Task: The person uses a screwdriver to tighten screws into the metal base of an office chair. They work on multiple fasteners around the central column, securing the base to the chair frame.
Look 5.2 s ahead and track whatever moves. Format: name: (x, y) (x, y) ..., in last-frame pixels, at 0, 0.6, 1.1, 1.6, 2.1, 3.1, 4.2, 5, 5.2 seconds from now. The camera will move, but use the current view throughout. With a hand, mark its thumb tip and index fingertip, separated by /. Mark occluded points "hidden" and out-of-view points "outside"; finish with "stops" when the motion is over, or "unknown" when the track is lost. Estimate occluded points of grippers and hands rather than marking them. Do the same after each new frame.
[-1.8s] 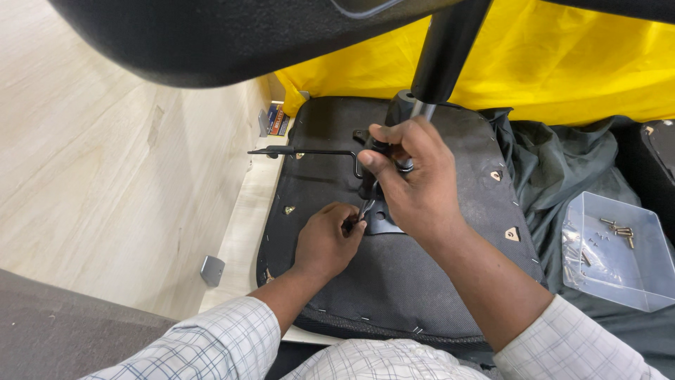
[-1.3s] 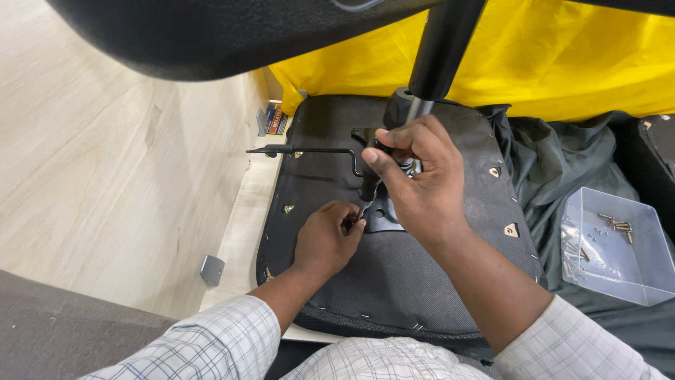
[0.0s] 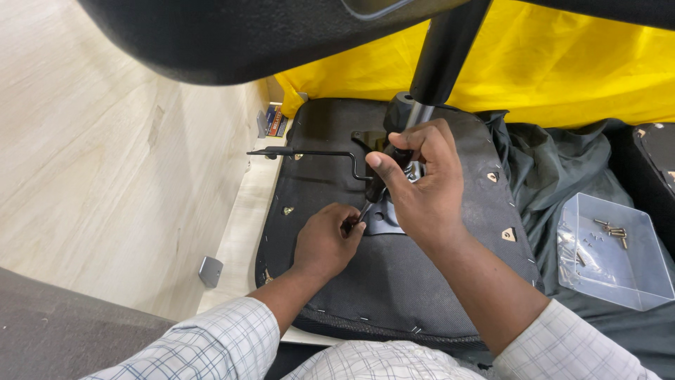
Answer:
black-handled screwdriver: (374, 190) (370, 193) (364, 198) (358, 197) stops
right hand: (371, 157)/(395, 148) (362, 159)/(377, 150) (347, 169)/(376, 160) (342, 176)/(367, 161) (353, 172)/(381, 161) (370, 161)/(376, 153) (368, 162)/(365, 153) (353, 172)/(380, 161) (367, 168)/(368, 163)

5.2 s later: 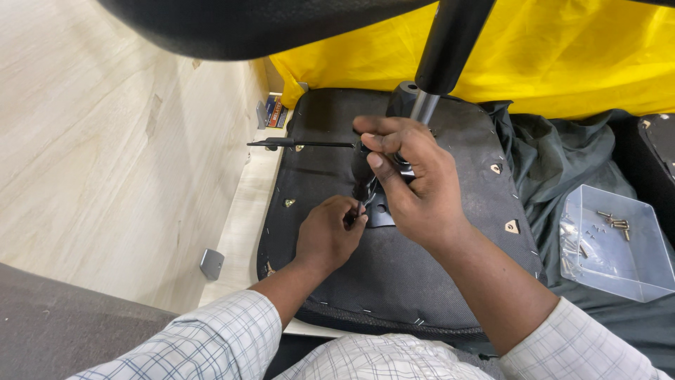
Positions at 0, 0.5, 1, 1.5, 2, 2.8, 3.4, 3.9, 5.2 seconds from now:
right hand: (371, 158)/(372, 153) (372, 156)/(377, 149) (366, 157)/(372, 140) (361, 146)/(362, 120) (355, 144)/(367, 112) (357, 149)/(364, 107) (346, 164)/(359, 126) (356, 153)/(354, 121) (363, 133)/(350, 161)

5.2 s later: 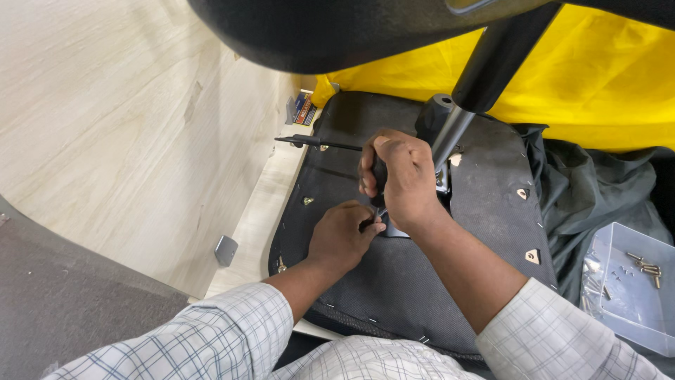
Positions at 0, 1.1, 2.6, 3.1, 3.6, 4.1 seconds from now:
black-handled screwdriver: (380, 192) (402, 184) (386, 188) (377, 188) (383, 195) (377, 194)
left hand: (383, 227)/(372, 226) (362, 223)/(376, 206) (363, 223)/(375, 212) (380, 225)/(375, 221) (380, 226)/(371, 223) (376, 225)/(370, 224)
right hand: (385, 142)/(369, 168) (424, 128)/(417, 144) (396, 129)/(391, 156) (389, 141)/(375, 170) (383, 145)/(387, 169) (388, 139)/(375, 169)

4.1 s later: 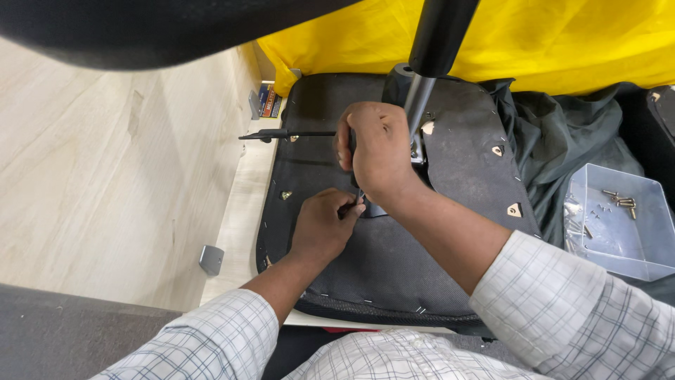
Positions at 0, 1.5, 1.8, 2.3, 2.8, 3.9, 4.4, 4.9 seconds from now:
right hand: (356, 115)/(348, 149) (315, 138)/(328, 162) (318, 139)/(336, 166) (339, 118)/(343, 157) (334, 126)/(347, 160) (328, 133)/(341, 169) (328, 112)/(330, 152) (333, 115)/(333, 155)

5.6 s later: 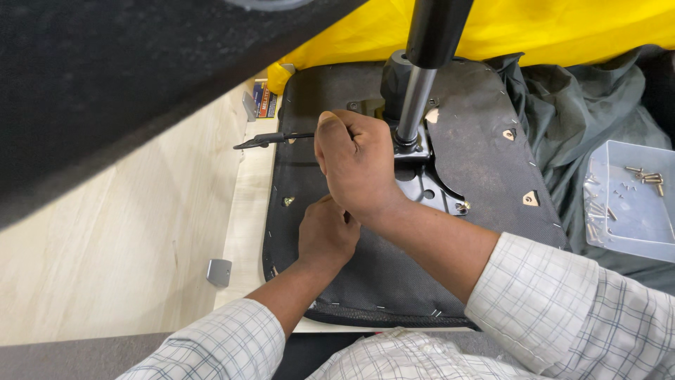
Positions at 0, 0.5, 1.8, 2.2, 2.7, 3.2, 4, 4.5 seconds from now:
black-handled screwdriver: hidden hidden (489, 207) (471, 212) (470, 213) (472, 214) (534, 252) (478, 196)
left hand: (357, 209)/(350, 216) (367, 209)/(358, 213) (410, 229)/(414, 217) (445, 212)/(451, 182) (446, 216)/(448, 189) (448, 215)/(450, 189) (446, 210)/(453, 194) (445, 212)/(447, 186)
right hand: (327, 117)/(328, 162) (321, 108)/(327, 156) (463, 210)/(480, 202) (460, 217)/(459, 197) (455, 220)/(456, 196) (455, 222)/(454, 198) (451, 219)/(450, 198) (455, 199)/(465, 195)

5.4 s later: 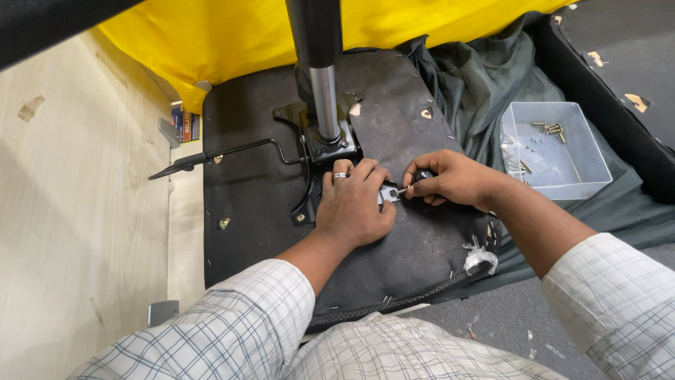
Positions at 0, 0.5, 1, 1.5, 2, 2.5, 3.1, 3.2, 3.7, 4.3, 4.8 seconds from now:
black-handled screwdriver: (426, 179) (441, 153) (471, 151) (456, 152) (463, 159) (469, 178) (463, 223) (462, 224) (415, 181) (412, 188) (409, 190)
left hand: (386, 208)/(384, 179) (376, 192)/(386, 175) (388, 202)/(389, 175) (397, 209)/(387, 176) (400, 209)/(391, 176) (394, 208)/(391, 180) (390, 205)/(387, 181) stops
right hand: (410, 193)/(405, 189) (419, 156)/(421, 157) (526, 71)/(530, 92) (504, 83)/(508, 99) (520, 93)/(522, 112) (446, 104)/(454, 120) (406, 185)/(400, 182) (405, 185)/(401, 181) (396, 190)/(399, 181) (398, 193)/(401, 187) (395, 191)/(402, 187)

